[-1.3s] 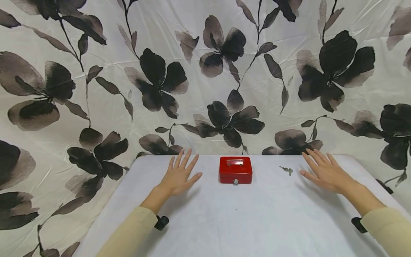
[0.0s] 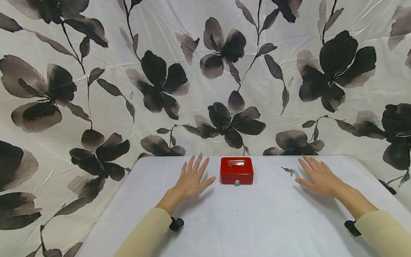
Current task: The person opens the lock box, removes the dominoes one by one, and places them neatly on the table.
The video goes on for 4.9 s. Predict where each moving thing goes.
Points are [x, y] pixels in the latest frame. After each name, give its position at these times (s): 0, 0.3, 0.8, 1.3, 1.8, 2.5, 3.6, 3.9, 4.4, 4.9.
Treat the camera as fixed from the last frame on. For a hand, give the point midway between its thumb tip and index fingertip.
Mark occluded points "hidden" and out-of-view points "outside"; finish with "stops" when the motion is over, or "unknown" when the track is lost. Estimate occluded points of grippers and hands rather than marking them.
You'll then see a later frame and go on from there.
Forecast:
left hand: [206, 167] [206, 167] [207, 167] [209, 166] [212, 165] [214, 166] [218, 171] stops
right hand: [290, 168] [288, 169] [287, 169] [286, 169] [286, 168] [285, 166] [282, 169] stops

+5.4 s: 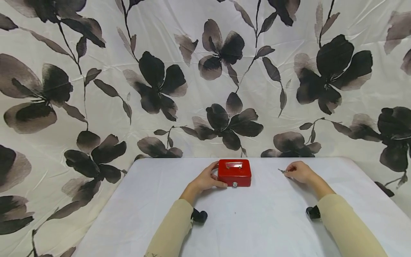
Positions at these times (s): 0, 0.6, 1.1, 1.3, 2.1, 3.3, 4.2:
right hand: [279, 173] [278, 173] [277, 172] [277, 172] [277, 172] [276, 170] [268, 170]

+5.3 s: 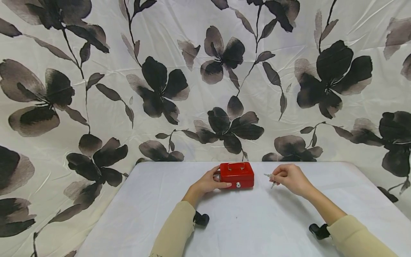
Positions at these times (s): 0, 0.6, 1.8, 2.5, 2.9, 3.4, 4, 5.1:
small silver keys on a ring: [271, 178] [267, 178] [253, 187] [248, 186] [244, 185] [243, 185] stops
right hand: [264, 177] [259, 177] [246, 184] [242, 185] [239, 185] [238, 184] [237, 184] [232, 186]

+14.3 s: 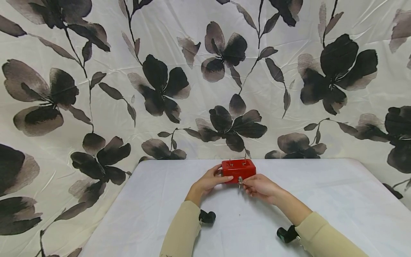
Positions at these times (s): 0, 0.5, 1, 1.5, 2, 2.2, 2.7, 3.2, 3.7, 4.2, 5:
small silver keys on a ring: [241, 183] [240, 184] [240, 187] [240, 190] [240, 194] stops
right hand: [235, 182] [237, 184] [243, 184] [249, 179] [248, 174] [246, 171] [242, 171] stops

